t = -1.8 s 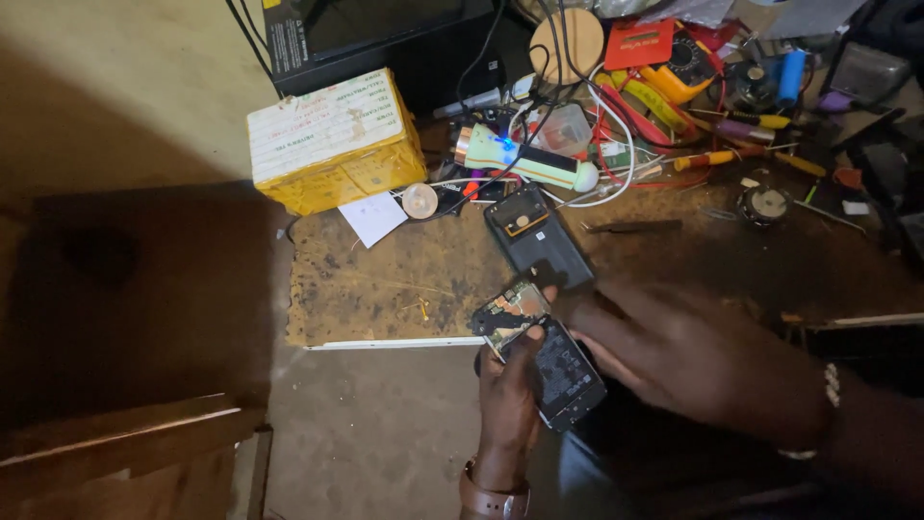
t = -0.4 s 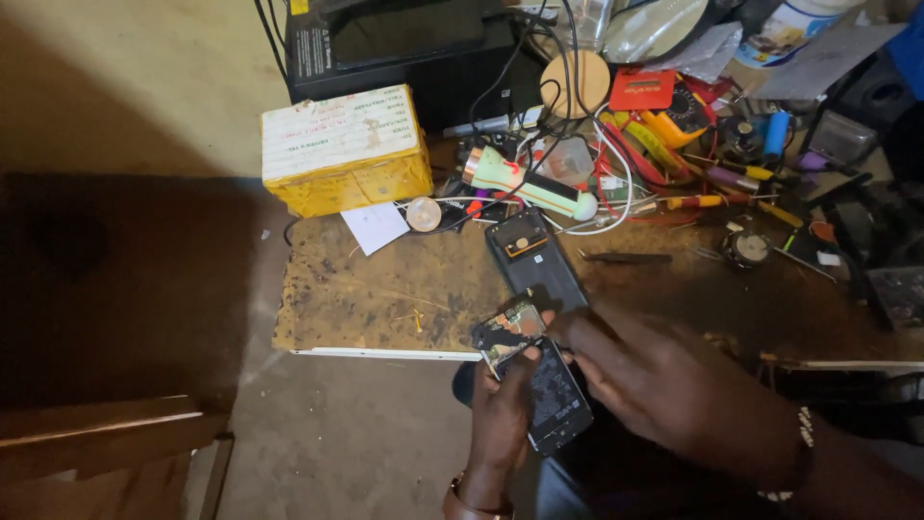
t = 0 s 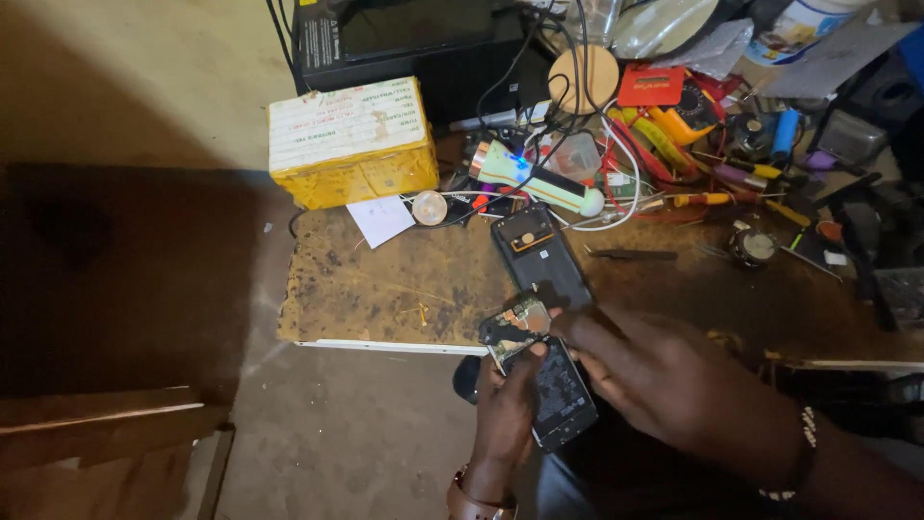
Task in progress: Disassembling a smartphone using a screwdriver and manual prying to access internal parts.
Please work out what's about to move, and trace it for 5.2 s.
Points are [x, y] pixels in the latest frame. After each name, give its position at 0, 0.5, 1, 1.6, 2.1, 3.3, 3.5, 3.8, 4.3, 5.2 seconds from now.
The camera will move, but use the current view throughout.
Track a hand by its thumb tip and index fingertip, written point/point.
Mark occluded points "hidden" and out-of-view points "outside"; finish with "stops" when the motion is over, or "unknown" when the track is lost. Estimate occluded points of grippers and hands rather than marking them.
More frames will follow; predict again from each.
opened smartphone with exposed battery: [540, 371] [542, 371] [550, 383] [559, 390] [559, 391] [563, 396] [563, 400] [562, 401] [561, 404] [568, 408]
green screwdriver: hidden [578, 337] [571, 345] [559, 349] [575, 328] [607, 313] [605, 317] [602, 320] [591, 328] [552, 363]
small black motherboard cover plate: hidden hidden [558, 292] [548, 302] [540, 307] [562, 311] [559, 316] [560, 319] [554, 321] [528, 352]
left hand: [542, 341]/[544, 312] [546, 344]/[550, 310] [487, 346]/[529, 321] [497, 342]/[544, 319] [498, 346]/[532, 323] [540, 338]/[567, 329] [543, 339]/[575, 338] [542, 341]/[572, 329] [534, 337]/[565, 334] [504, 346]/[531, 321]
right hand: [581, 370]/[544, 333] [599, 362]/[579, 320] [545, 358]/[555, 335] [549, 367]/[541, 333] [556, 342]/[548, 324] [595, 336]/[576, 299] [589, 337]/[575, 308] [589, 339]/[571, 313] [582, 344]/[561, 313] [555, 370]/[530, 348]

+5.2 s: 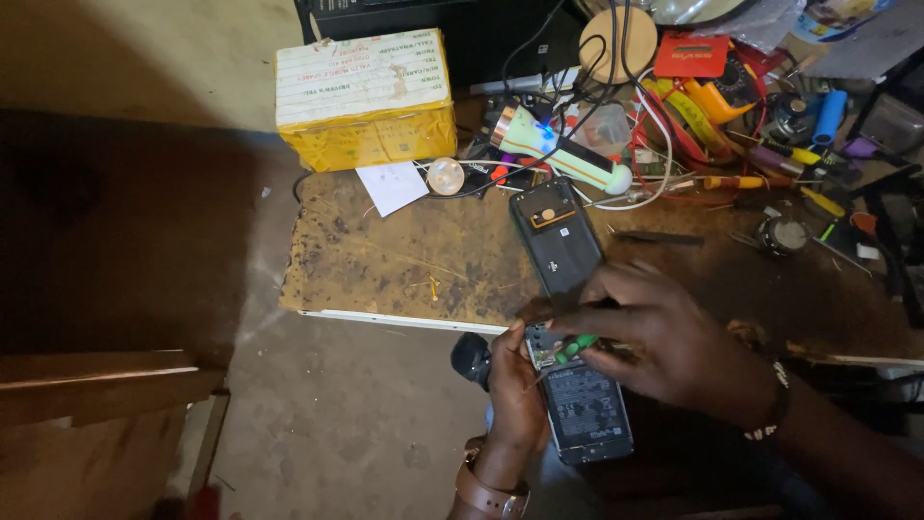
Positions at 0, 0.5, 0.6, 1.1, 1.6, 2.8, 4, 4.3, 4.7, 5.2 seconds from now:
opened smartphone with exposed battery: [579, 391] [583, 392] [583, 392] [586, 385] [583, 380] [523, 334] [510, 314] stops
green screwdriver: [573, 347] [575, 345] [576, 341] [636, 291] [619, 294] hidden [606, 267] [603, 276] [606, 246] [602, 262]
small black motherboard cover plate: [547, 334] [556, 324] [558, 323] [567, 314] [565, 313] [486, 267] [480, 254] stops
left hand: [516, 326]/[544, 302] [536, 320]/[566, 301] [538, 316]/[557, 290] [540, 316]/[586, 305] [538, 319]/[568, 316] [474, 296]/[494, 258] [468, 270]/[490, 239] [471, 271]/[490, 241] [463, 272]/[481, 243] [465, 273]/[483, 242]
right hand: [575, 354]/[550, 330] [579, 350]/[549, 322] [580, 345]/[549, 316] [603, 306]/[609, 330] [589, 315]/[599, 323] unknown

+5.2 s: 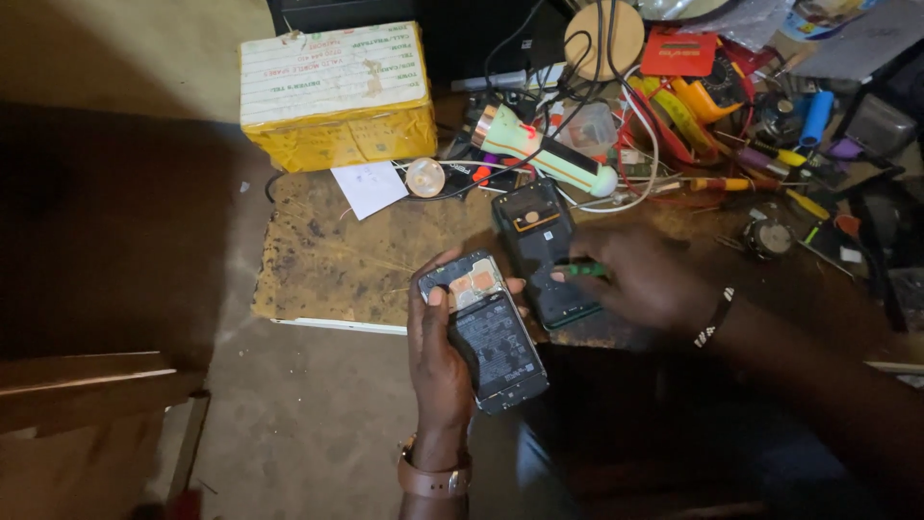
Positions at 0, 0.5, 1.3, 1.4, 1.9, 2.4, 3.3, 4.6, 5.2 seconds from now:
opened smartphone with exposed battery: [484, 332] [478, 335] [481, 331] [480, 331] [480, 330] [481, 331] [480, 331] [490, 335] [524, 357]
green screwdriver: [583, 270] [601, 252] [633, 207] [631, 228] [601, 264] [613, 267] [617, 267] [611, 255] [654, 236]
small black motherboard cover plate: [448, 270] [438, 273] [443, 270] [442, 271] [444, 270] [445, 271] [443, 270] [459, 273] [515, 291]
left hand: [437, 290]/[458, 255] [427, 296]/[442, 253] [435, 291]/[452, 259] [434, 291]/[450, 261] [434, 290]/[455, 257] [434, 291]/[455, 259] [432, 290]/[453, 257] [451, 287]/[471, 258] [499, 304]/[530, 270]
right hand: [560, 278]/[580, 277] [594, 268]/[591, 266] [629, 231]/[607, 203] [627, 250]/[601, 224] [602, 287]/[576, 274] [614, 296]/[588, 286] [612, 289]/[583, 277] [600, 277]/[589, 255] [677, 223]/[655, 223]

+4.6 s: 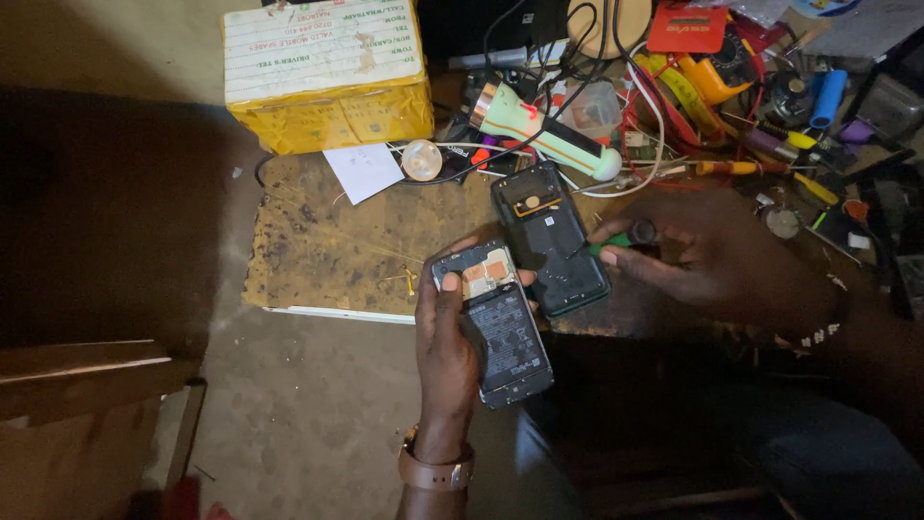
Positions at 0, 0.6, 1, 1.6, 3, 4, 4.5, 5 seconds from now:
opened smartphone with exposed battery: [494, 324] [529, 346] [540, 352] [539, 353] [536, 346] [538, 351] stops
green screwdriver: [621, 241] [668, 221] [619, 248] [610, 246] [595, 312] [586, 303] [602, 301] [586, 307]
small black motherboard cover plate: [462, 259] [520, 278] [533, 287] [533, 288] [519, 282] [522, 284] stops
left hand: [453, 273]/[474, 243] [505, 291]/[535, 256] [516, 294]/[551, 267] [513, 294]/[545, 263] [515, 292]/[533, 241] [519, 298]/[537, 254] [519, 299]/[541, 257] [525, 298]/[549, 265]
right hand: [608, 264]/[597, 241] [693, 207]/[670, 207] [629, 245]/[603, 257] [619, 248]/[597, 247] [583, 335]/[565, 287] [583, 334]/[554, 263] [579, 321]/[552, 279] [581, 329]/[541, 280]

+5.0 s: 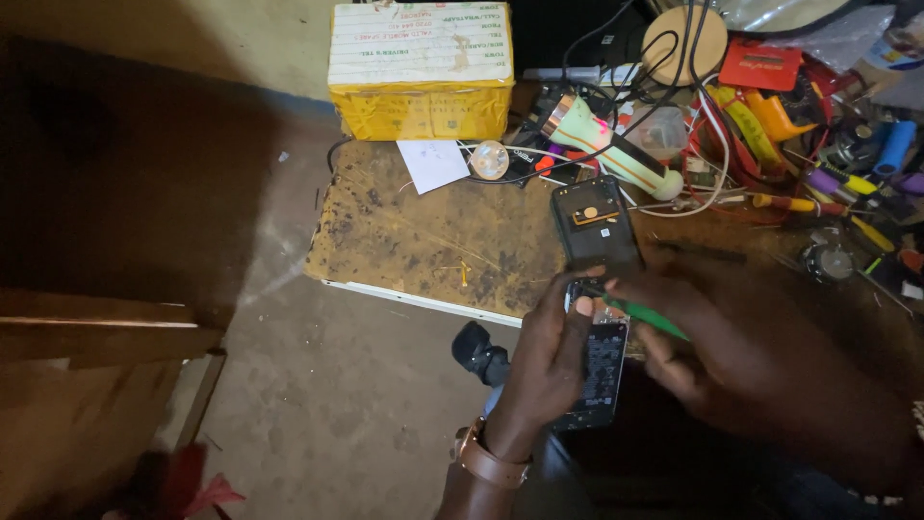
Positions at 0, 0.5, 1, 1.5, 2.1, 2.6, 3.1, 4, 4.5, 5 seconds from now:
opened smartphone with exposed battery: [595, 354] [590, 353] [592, 353] [588, 353] [591, 356] [598, 360] [583, 351] [551, 323] [553, 326] [565, 337]
green screwdriver: [645, 315] [656, 308] [658, 309] [644, 312] [637, 318] [635, 319] [602, 292] [702, 259] [697, 260] [740, 256]
small black motherboard cover plate: [586, 287] [584, 287] [586, 288] [578, 286] [579, 288] hidden hidden [530, 258] [532, 259] [551, 270]
left hand: [587, 298]/[609, 272] [581, 296]/[601, 272] [581, 298]/[602, 273] [577, 297]/[597, 274] [579, 298]/[602, 277] [588, 301]/[605, 280] [564, 287]/[579, 260] [527, 271]/[537, 242] [527, 272]/[541, 244] [558, 294]/[560, 239]
right hand: [637, 335]/[603, 284] [640, 317]/[614, 277] [648, 333]/[626, 292] [631, 335]/[600, 287] [627, 336]/[598, 288] [613, 347]/[595, 289] [632, 323]/[628, 305] [687, 282]/[678, 253] [690, 283]/[675, 251] [714, 282]/[722, 259]

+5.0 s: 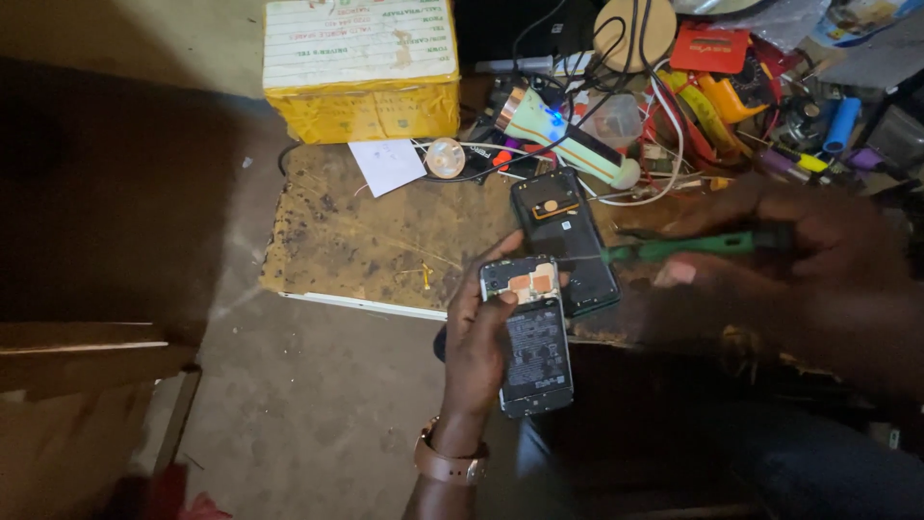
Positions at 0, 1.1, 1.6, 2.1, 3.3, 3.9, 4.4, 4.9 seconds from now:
opened smartphone with exposed battery: [528, 337] [545, 345] [547, 346] [545, 345] [542, 330] [543, 331] [550, 338] [553, 341]
green screwdriver: [693, 246] [628, 278] [625, 278] [616, 301] hidden [570, 312] [590, 319] [589, 317]
small black motherboard cover plate: [511, 269] [536, 281] [538, 282] [538, 279] [534, 273] [535, 276] [540, 281] hidden
left hand: [517, 294]/[519, 237] [530, 310]/[538, 234] [533, 309]/[538, 235] [532, 296]/[535, 233] [556, 308]/[517, 228] [559, 310]/[525, 243] [562, 316]/[533, 245] [576, 318]/[540, 245]
right hand: [669, 274]/[676, 249] [613, 296]/[608, 275] [609, 299]/[608, 274] [602, 320]/[592, 298] [576, 344]/[547, 307] [587, 341]/[557, 309] [585, 346]/[555, 296] [580, 341]/[558, 286]

